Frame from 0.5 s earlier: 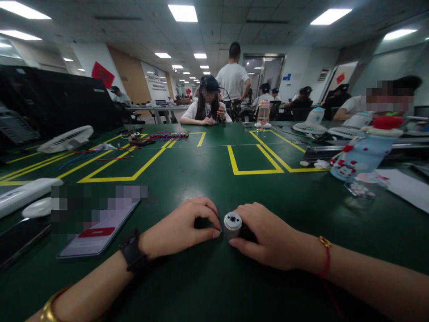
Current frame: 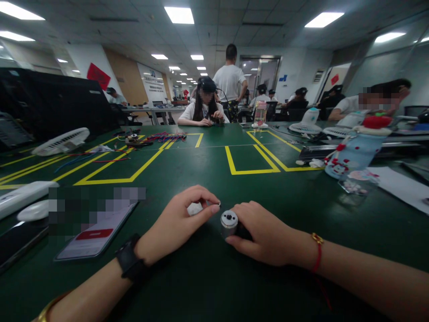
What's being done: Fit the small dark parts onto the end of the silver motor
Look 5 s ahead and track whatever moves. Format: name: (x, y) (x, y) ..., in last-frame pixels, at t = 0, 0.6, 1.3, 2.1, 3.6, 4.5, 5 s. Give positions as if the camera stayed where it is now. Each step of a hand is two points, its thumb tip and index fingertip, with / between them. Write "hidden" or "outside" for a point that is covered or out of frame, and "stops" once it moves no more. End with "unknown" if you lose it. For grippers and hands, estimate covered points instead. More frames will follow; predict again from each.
small dark ring-shaped part: (220, 205) (228, 214) hidden hidden (216, 232) (218, 234) (226, 204)
left hand: (217, 207)/(219, 206) (224, 211)/(231, 215) (224, 203)/(229, 205) (234, 209)/(240, 209) (212, 201)/(216, 210) (218, 240)/(222, 232) (223, 206)/(231, 202)
right hand: (230, 240)/(230, 228) (230, 241)/(232, 229) (233, 237)/(238, 225) (231, 233)/(231, 223) (238, 242)/(230, 200) (235, 242)/(228, 215) (234, 242)/(227, 216)

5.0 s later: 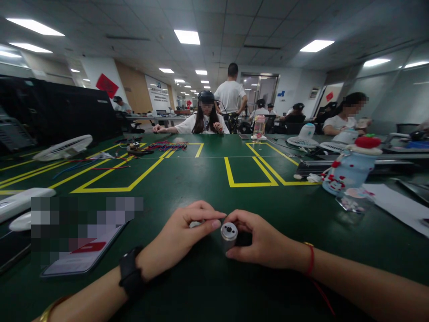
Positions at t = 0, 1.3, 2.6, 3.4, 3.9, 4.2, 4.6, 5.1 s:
silver cylindrical motor: (229, 237) (227, 238) (223, 238) (213, 233) (211, 238) (211, 238) (211, 238) (218, 238)
small dark ring-shaped part: (223, 220) (228, 229) (224, 228) (232, 242) (232, 244) (232, 244) (232, 243) (225, 226)
left hand: (220, 222)/(228, 218) (215, 217)/(219, 218) (228, 256)/(228, 236) (214, 250)/(216, 228) (217, 260)/(217, 239) (216, 259)/(217, 240) (217, 259)/(216, 242) (224, 260)/(220, 249)
right hand: (230, 261)/(224, 232) (229, 259)/(223, 233) (227, 228)/(225, 228) (236, 246)/(227, 242) (245, 211)/(252, 208) (244, 219)/(263, 224) (237, 251)/(231, 241) (231, 230)/(225, 225)

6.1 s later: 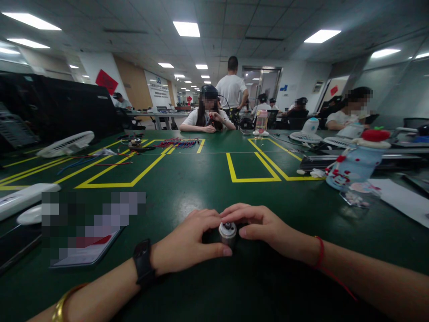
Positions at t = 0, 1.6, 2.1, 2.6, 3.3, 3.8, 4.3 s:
silver cylindrical motor: (227, 234) (226, 233) (226, 233) (219, 231) stops
small dark ring-shaped part: (228, 225) (226, 222) (226, 222) (236, 224) (237, 237) stops
left hand: (232, 253)/(233, 236) (233, 250)/(231, 236) (233, 251)/(233, 236) (225, 250)/(222, 239) (222, 247)/(220, 238) (223, 247)/(223, 233) (223, 247)/(223, 234)
right hand: (240, 234)/(224, 223) (230, 224)/(226, 222) (229, 224)/(225, 225) (238, 223)/(237, 226) (240, 236)/(234, 237) (255, 187)/(251, 188) (249, 194)/(245, 196)

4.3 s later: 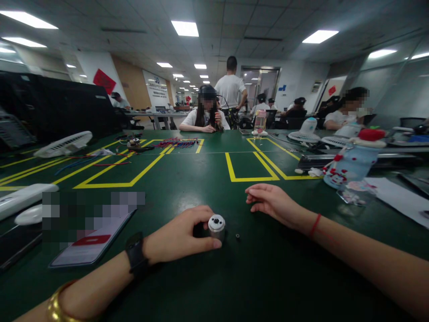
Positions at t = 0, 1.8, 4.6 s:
small dark ring-shaped part: (237, 237) (225, 220) (231, 215)
left hand: (222, 245)/(222, 233) (234, 247)/(231, 237) unknown
right hand: (247, 193)/(244, 195) (229, 223)/(225, 221) (234, 217)/(229, 216)

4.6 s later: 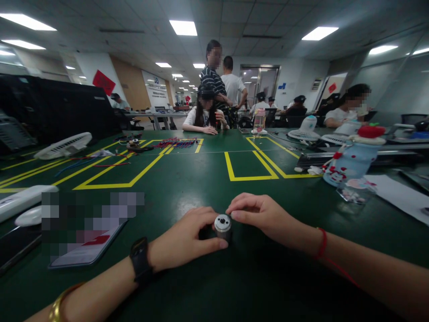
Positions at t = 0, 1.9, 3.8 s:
small dark ring-shaped part: (229, 214) (238, 238) (223, 219)
right hand: (232, 216)/(227, 216) (246, 194)/(241, 193) (233, 228)/(217, 219)

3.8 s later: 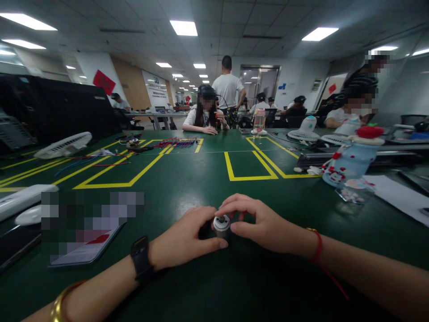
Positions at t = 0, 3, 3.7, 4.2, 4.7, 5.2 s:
small dark ring-shaped part: (222, 218) (228, 215) (233, 238) (235, 238) (234, 238) (232, 224)
right hand: (232, 227)/(216, 218) (231, 218)/(227, 216) (237, 242)/(229, 242) (239, 223)/(230, 222) (239, 250)/(234, 238) (234, 228)/(233, 225)

